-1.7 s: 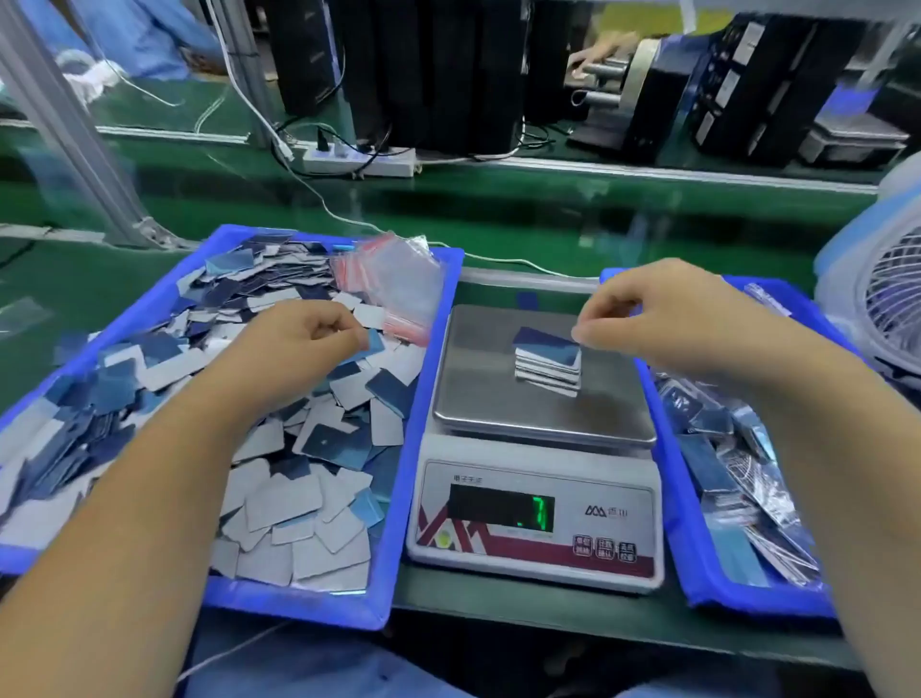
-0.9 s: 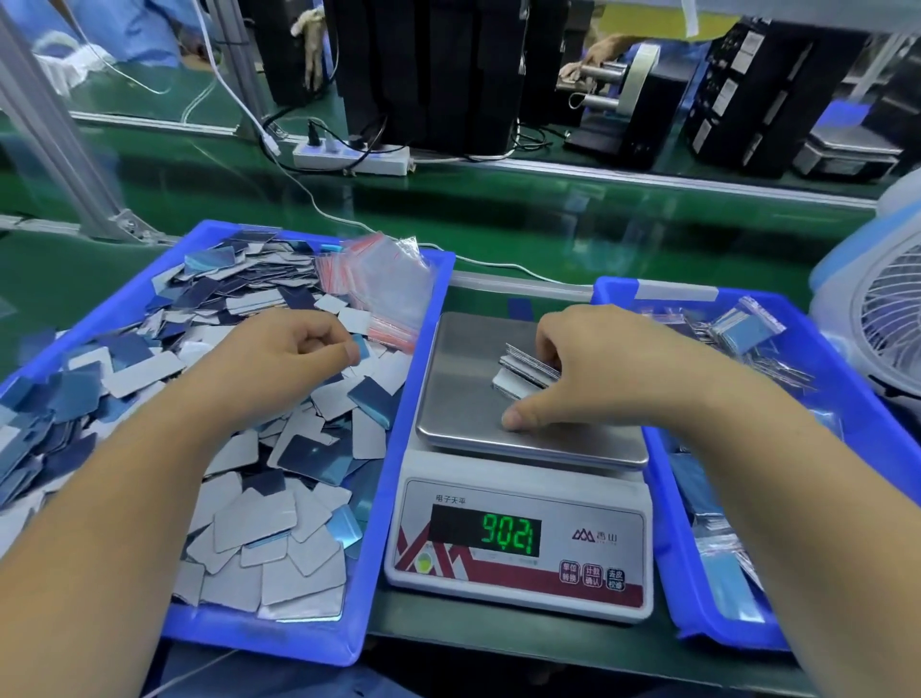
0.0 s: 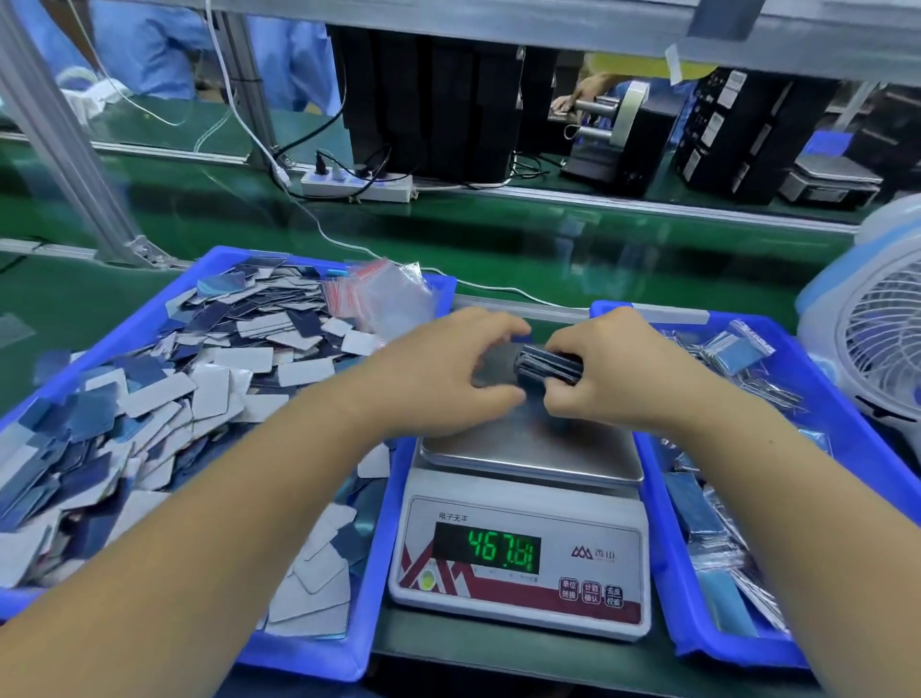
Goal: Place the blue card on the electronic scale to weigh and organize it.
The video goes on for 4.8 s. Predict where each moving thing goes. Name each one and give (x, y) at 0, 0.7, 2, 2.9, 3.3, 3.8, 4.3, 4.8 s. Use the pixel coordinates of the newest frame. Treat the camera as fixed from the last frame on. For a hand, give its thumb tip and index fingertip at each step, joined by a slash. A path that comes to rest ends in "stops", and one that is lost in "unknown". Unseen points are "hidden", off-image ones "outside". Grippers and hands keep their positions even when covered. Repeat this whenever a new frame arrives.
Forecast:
stack of blue and white cards: (547, 366) (527, 373) (520, 398) (520, 398) (518, 397) (515, 403) (525, 327) (537, 293)
transparent zip bag: hidden hidden hidden hidden hidden hidden (397, 276) (510, 264)
left hand: (518, 390)/(532, 333) (519, 381)/(537, 335) (388, 322)/(393, 333) (377, 337)/(380, 353) (369, 334)/(370, 349) (397, 318)/(366, 332) (377, 269)/(377, 282) (498, 311)/(477, 291)
right hand: (551, 382)/(572, 384) (523, 386)/(520, 364) (544, 369)/(548, 359) (523, 381)/(535, 378) (511, 402)/(535, 392) (514, 420)/(521, 388) (514, 349)/(522, 328) (528, 312)/(532, 286)

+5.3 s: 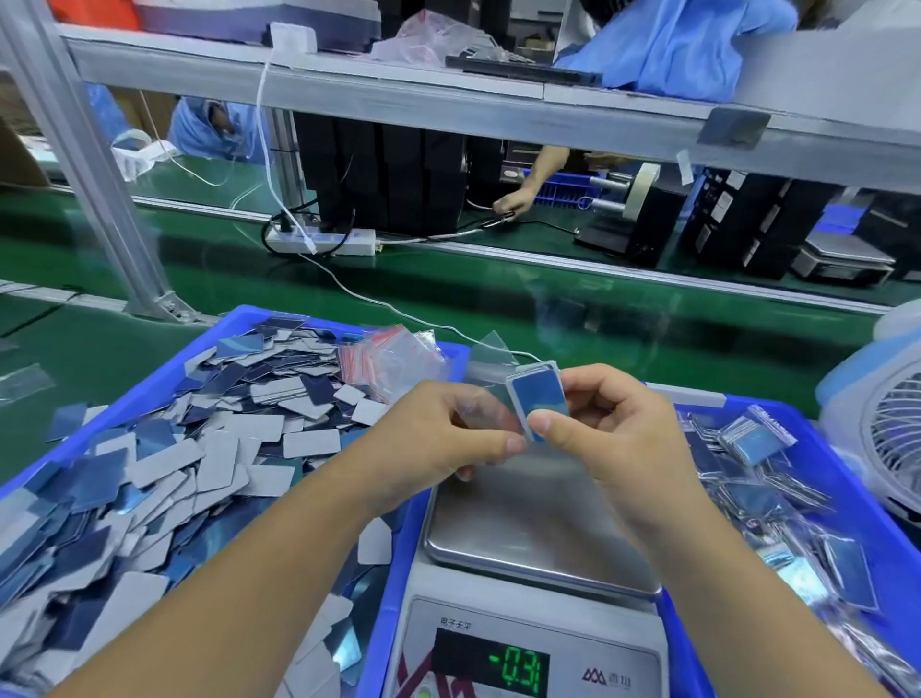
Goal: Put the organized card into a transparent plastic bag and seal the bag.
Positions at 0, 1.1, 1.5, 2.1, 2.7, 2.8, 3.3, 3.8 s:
stack of blue and white cards: (538, 399) (537, 458) (537, 445) (537, 408) (524, 432) (525, 431) (499, 393) (484, 387)
transparent zip bag: (492, 371) (474, 386) (457, 373) (474, 368) (499, 388) (503, 393) (488, 376) (481, 379)
left hand: (524, 447)/(522, 445) (492, 396)/(474, 424) (478, 372)/(479, 407) (505, 366)/(496, 420) (518, 423)/(528, 410) (521, 433)/(524, 426) (522, 408)/(520, 425) (530, 415)/(537, 418)
right hand: (529, 423)/(537, 386) (530, 477)/(534, 463) (523, 464)/(528, 452) (518, 426)/(526, 394) (506, 460)/(509, 422) (509, 459)/(528, 414) (519, 434)/(533, 406) (523, 412)/(522, 406)

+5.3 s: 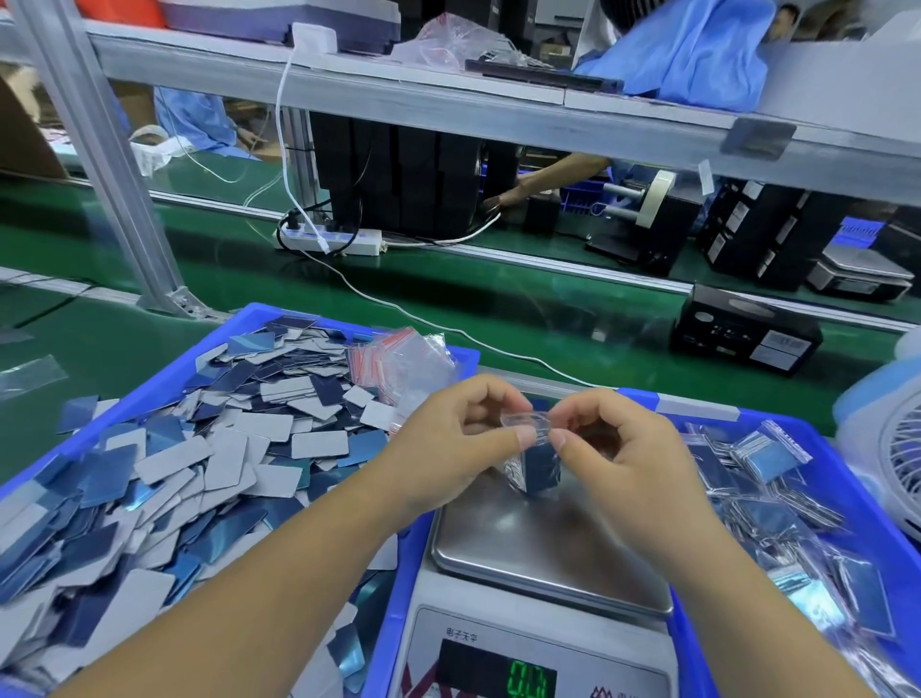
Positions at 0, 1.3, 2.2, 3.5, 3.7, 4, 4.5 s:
stack of blue and white cards: (534, 462) (541, 474) (530, 474) (529, 490) (528, 488) (553, 497) (550, 498)
transparent zip bag: (532, 455) (541, 467) (530, 467) (529, 481) (528, 481) (551, 488) (548, 491)
left hand: (535, 440)/(535, 414) (536, 441)/(533, 437) (533, 441)/(529, 441) (527, 445)/(523, 450) (529, 449)/(524, 454) (508, 453)/(507, 459) (470, 414)/(480, 423)
right hand: (549, 433)/(545, 422) (552, 435)/(571, 424) (540, 439)/(571, 424) (529, 450)/(560, 428) (529, 451)/(569, 435) (555, 445)/(598, 438) (576, 432)/(585, 439)

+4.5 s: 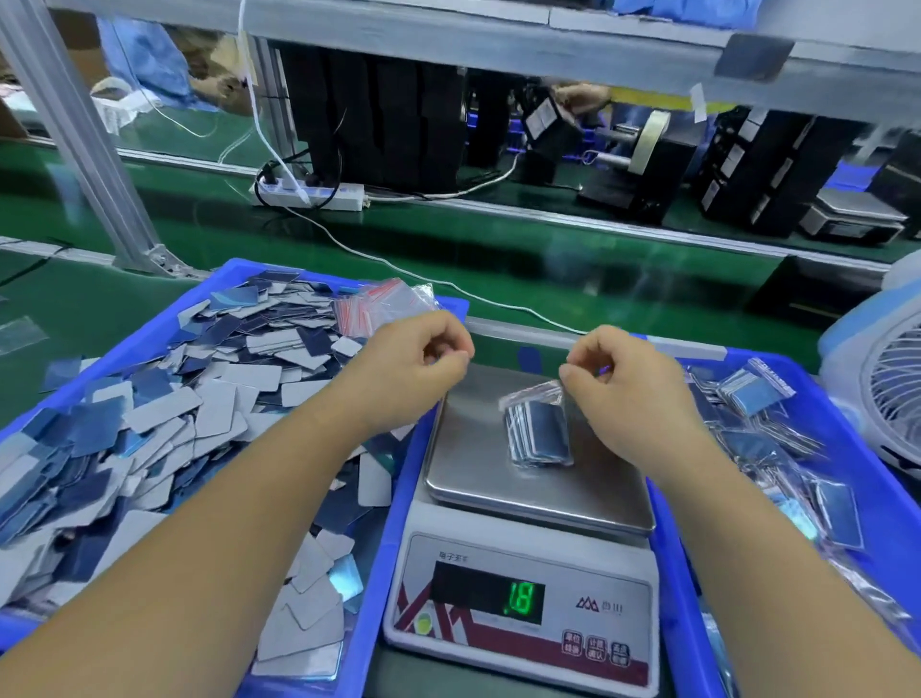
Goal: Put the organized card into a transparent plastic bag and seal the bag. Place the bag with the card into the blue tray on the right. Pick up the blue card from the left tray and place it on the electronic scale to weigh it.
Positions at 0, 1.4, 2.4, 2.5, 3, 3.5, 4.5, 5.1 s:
handful of blue and white cards: hidden hidden hidden hidden hidden hidden (294, 296) (533, 412)
left hand: (458, 353)/(468, 360) (425, 346)/(416, 367) (337, 311)/(331, 329) (301, 374)/(296, 375) (322, 405)/(312, 344) (322, 375)/(323, 330) (308, 260)/(318, 242) (530, 368)/(533, 357)
right hand: (564, 367)/(573, 373) (512, 423)/(540, 405) (641, 380)/(658, 369) (580, 384)/(600, 370) (554, 383)/(551, 381) (556, 381)/(547, 386) (570, 368)/(561, 383) (594, 363)/(587, 378)

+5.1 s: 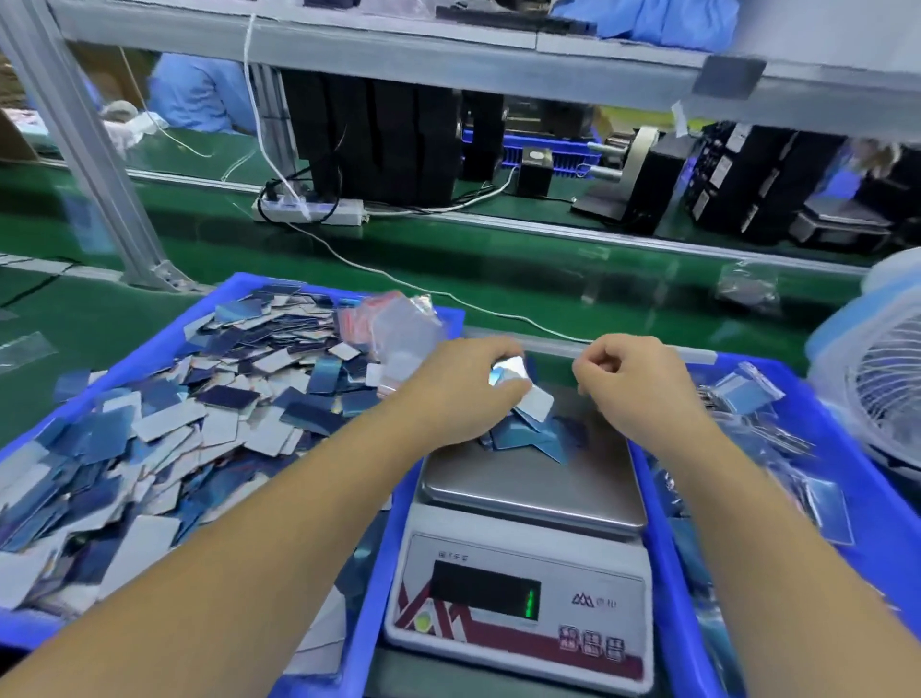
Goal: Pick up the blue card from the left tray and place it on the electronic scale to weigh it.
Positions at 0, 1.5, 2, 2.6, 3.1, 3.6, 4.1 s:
handful of blue and white cards: (525, 414) (520, 438) stops
single dark blue card: hidden hidden (386, 448) (395, 356) (526, 411) (515, 410) (515, 410)
left hand: (524, 374)/(527, 363) (397, 455)/(377, 415) (388, 443)/(370, 417) (395, 350)/(390, 353) (528, 396)/(526, 398) (479, 363)/(489, 368) (462, 365)/(473, 364)
right hand: (585, 368)/(579, 383) (558, 378)/(557, 392) (555, 377)/(557, 391) (558, 378)/(560, 392) (573, 370)/(571, 386) (564, 374)/(565, 389) (543, 384)/(562, 399)

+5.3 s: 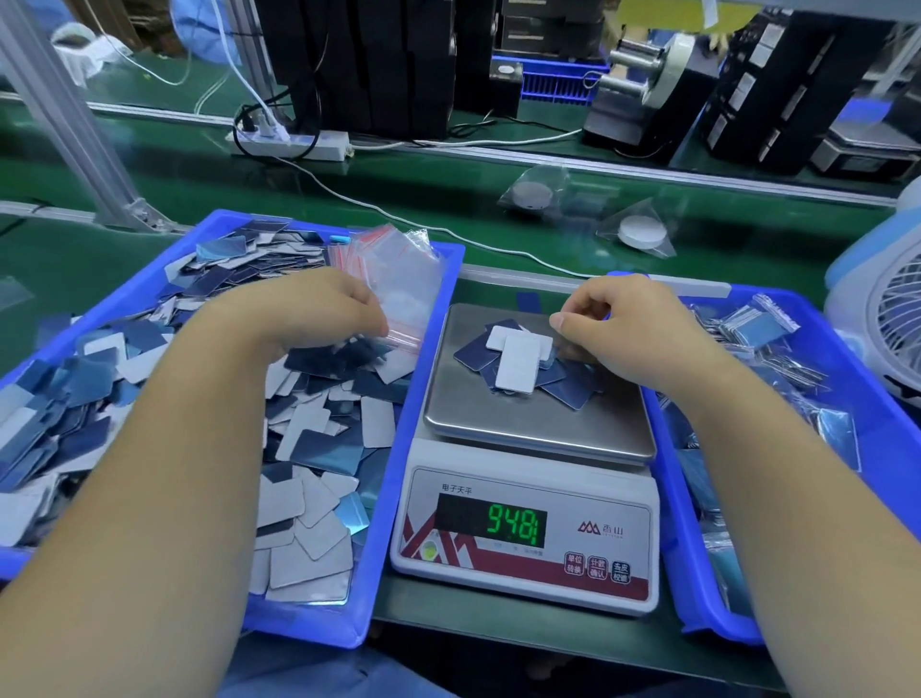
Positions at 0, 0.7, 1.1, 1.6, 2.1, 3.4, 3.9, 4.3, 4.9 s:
handful of blue and white cards: (525, 363) (533, 361) (534, 351) (549, 348) (545, 348) (526, 322) (525, 312) (516, 316) (506, 323)
left hand: (378, 326)/(381, 337) (521, 354)/(480, 328) (534, 389)/(480, 349) (537, 389)/(545, 292) (530, 388)/(497, 337) (526, 346)/(543, 304) (520, 337)/(527, 321) (517, 339)/(526, 317) (518, 372)/(525, 337)
right hand: (555, 314)/(565, 333) (531, 347)/(561, 327) (535, 379)/(562, 348) (532, 381)/(558, 356) (546, 401)/(559, 361) (544, 332)/(540, 313) (560, 313)/(566, 316) (555, 308)/(550, 304) (528, 350)/(503, 326)

